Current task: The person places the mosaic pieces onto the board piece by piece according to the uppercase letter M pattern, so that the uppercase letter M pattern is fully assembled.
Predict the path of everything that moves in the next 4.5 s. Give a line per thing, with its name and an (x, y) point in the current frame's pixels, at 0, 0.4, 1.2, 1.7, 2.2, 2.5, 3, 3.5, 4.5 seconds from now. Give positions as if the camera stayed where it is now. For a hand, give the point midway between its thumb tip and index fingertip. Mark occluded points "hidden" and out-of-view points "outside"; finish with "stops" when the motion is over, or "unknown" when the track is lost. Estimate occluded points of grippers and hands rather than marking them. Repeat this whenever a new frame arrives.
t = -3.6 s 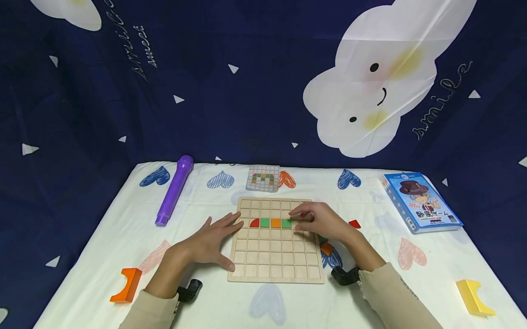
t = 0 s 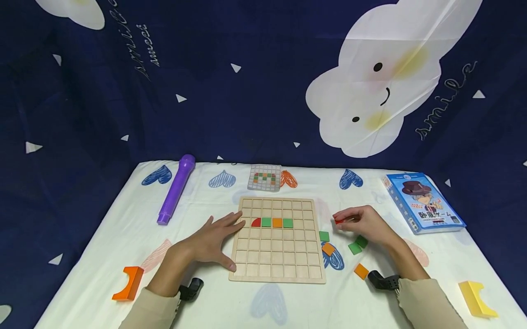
red quarter-circle tile: (340, 220) (332, 220) (304, 221) (300, 223) stops
right hand: (331, 225) (323, 225) (298, 223) (292, 226) (290, 228) (290, 228) (291, 229) (296, 225) (326, 231)

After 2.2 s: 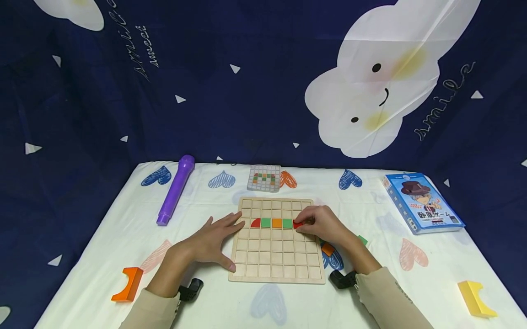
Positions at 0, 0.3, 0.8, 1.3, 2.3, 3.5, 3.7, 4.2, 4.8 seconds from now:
green square tile: (324, 237) (324, 237) (324, 237) (324, 237) (324, 237) (326, 239) (327, 239) (329, 231) (315, 225)
right hand: (290, 229) (290, 229) (290, 229) (296, 225) (325, 232) (319, 242) (320, 242) (324, 233) (311, 228)

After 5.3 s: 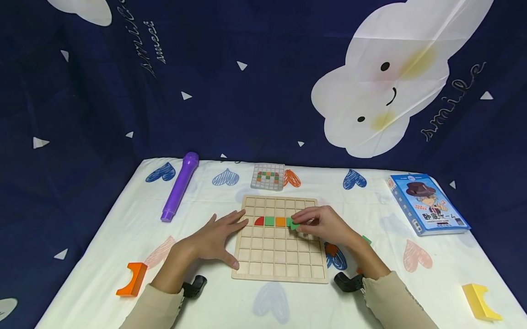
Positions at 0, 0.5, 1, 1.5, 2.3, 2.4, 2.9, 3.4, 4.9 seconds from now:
green square tile: (295, 226) (273, 229) (261, 232) stops
right hand: (289, 228) (267, 232) (253, 235) (252, 236) (250, 237) (251, 236) (251, 237) (255, 234) (329, 247)

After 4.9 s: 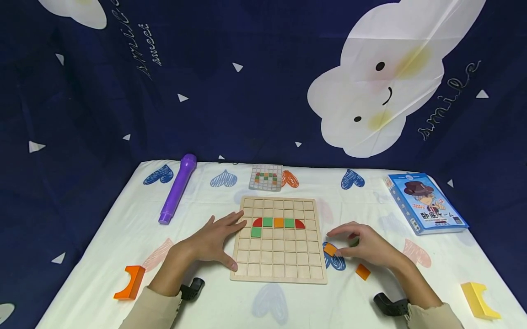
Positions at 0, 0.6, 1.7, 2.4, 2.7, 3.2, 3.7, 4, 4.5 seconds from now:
orange square tile: (330, 249) (330, 250) (323, 239) (281, 241) (269, 241) (257, 244) stops
right hand: (327, 247) (324, 254) (317, 244) (277, 245) (264, 245) (251, 248) stops

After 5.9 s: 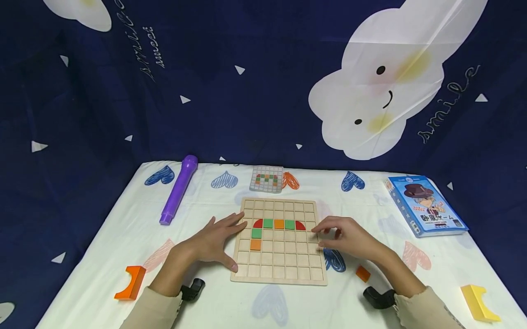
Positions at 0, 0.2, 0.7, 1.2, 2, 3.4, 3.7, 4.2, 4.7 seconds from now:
green square tile: hidden (356, 250) (356, 250) (356, 250) (356, 250) (312, 231) (300, 233) (285, 235) (281, 234)
right hand: (310, 241) (330, 238) (348, 246) (349, 251) (350, 251) (306, 234) (294, 235) (279, 239) (274, 239)

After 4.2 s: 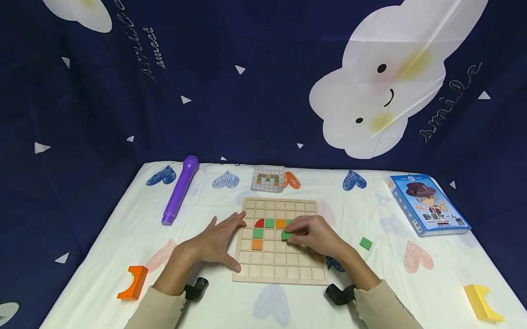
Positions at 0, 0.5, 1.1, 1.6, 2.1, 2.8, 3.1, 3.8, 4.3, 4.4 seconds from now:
right hand: (281, 239) (275, 239) (274, 239) (274, 240) (277, 237) (322, 237) (347, 232) (360, 243) stops

